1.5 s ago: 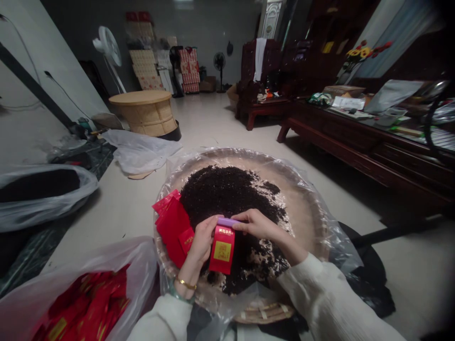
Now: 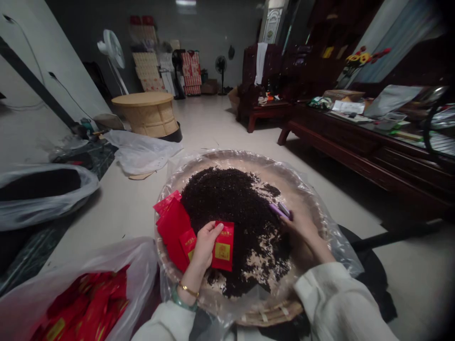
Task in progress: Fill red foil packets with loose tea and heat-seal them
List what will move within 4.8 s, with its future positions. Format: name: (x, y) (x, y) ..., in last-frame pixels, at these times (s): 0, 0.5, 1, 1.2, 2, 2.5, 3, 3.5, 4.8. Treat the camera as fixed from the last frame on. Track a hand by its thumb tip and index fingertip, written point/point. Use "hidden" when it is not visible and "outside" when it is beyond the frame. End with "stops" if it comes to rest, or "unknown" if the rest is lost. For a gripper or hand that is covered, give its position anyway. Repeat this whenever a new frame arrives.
red foil packet with gold label: (223, 246) (225, 256) (108, 284) hidden hidden hidden hidden hidden hidden
red foil packet with gold label: (189, 243) (189, 243) (189, 243) (193, 254) (193, 254) (210, 248) (214, 254) stops
left hand: (224, 225)/(221, 226) (223, 226)/(225, 230) (213, 244)/(216, 239) (194, 244)/(191, 228) (191, 239)/(191, 232) (209, 241)/(209, 235) (212, 242)/(213, 233) (213, 242)/(213, 242) (213, 259)/(215, 240)

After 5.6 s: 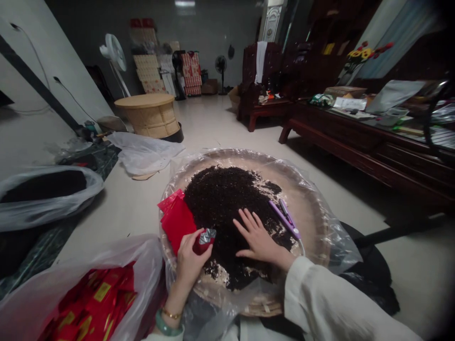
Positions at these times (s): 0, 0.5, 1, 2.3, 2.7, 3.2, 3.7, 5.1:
red foil packet with gold label: (204, 242) (195, 239) (196, 238) (224, 231) (219, 231) (206, 229) (202, 231) (197, 232)
handful of loose tea: hidden hidden hidden (241, 213) (228, 221) hidden hidden hidden
left hand: (207, 243)/(203, 230) (201, 239)/(191, 228) (202, 238)/(193, 227) (227, 235)/(222, 219) (224, 235)/(216, 219) (213, 228)/(203, 215) (208, 229)/(198, 217) (203, 228)/(194, 216)
right hand: (235, 253)/(233, 219) (209, 260)/(203, 231) (213, 268)/(208, 257) (259, 193)/(235, 197) (248, 202)/(220, 206) (259, 255)/(251, 221) (236, 259)/(236, 219) (216, 271)/(221, 268)

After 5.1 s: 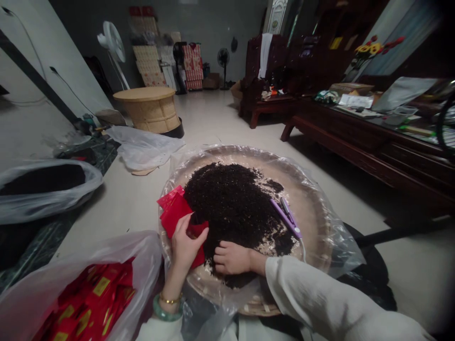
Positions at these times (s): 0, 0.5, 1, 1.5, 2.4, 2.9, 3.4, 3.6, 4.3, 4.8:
red foil packet with gold label: (197, 230) (218, 230) (223, 226) (222, 229) (222, 247) (224, 251) (231, 251) (229, 248) (229, 252) (229, 254)
purple heat sealer: (286, 216) (286, 216) (286, 216) (286, 216) (286, 216) (286, 216) (286, 216) (279, 205) (241, 229) (240, 231)
handful of loose tea: hidden (252, 217) (232, 215) hidden hidden hidden hidden hidden hidden hidden
left hand: (203, 226)/(194, 214) (223, 231)/(215, 215) (228, 229)/(220, 210) (228, 231)/(213, 208) (229, 238)/(223, 235) (229, 229)/(224, 232) (244, 248)/(237, 240) (243, 242)/(234, 236) (241, 246)/(236, 239) (228, 225)/(228, 222)
right hand: (216, 269)/(221, 267) (261, 198)/(253, 205) (256, 192)/(225, 191) (228, 223)/(223, 222) (228, 234)/(226, 228) (230, 230)/(232, 235) (232, 223)/(233, 227) (273, 211)/(279, 198) (242, 239)/(234, 227) (238, 236)/(230, 229)

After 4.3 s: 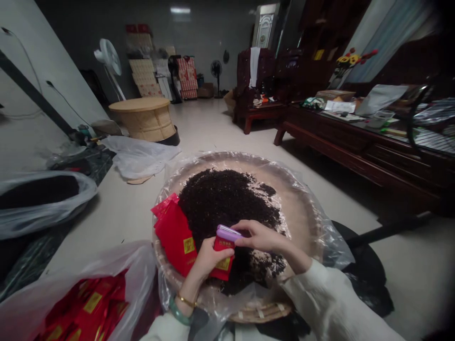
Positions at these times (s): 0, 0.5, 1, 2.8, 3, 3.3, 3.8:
red foil packet with gold label: (223, 259) (223, 260) (222, 261) (219, 248) (219, 248) (222, 257) (223, 241)
purple heat sealer: (232, 234) (231, 236) (231, 236) (269, 211) (276, 213) (278, 224) (278, 224)
left hand: (234, 252)/(230, 245) (220, 231)/(222, 228) (220, 230)/(223, 230) (221, 233)/(220, 233) (221, 232)/(219, 234) (225, 236)/(224, 237) (196, 233)/(203, 232)
right hand: (234, 244)/(227, 232) (231, 241)/(224, 234) (230, 242)/(222, 235) (268, 214)/(268, 211) (274, 213)/(277, 209) (229, 236)/(232, 238) (231, 223)/(234, 227)

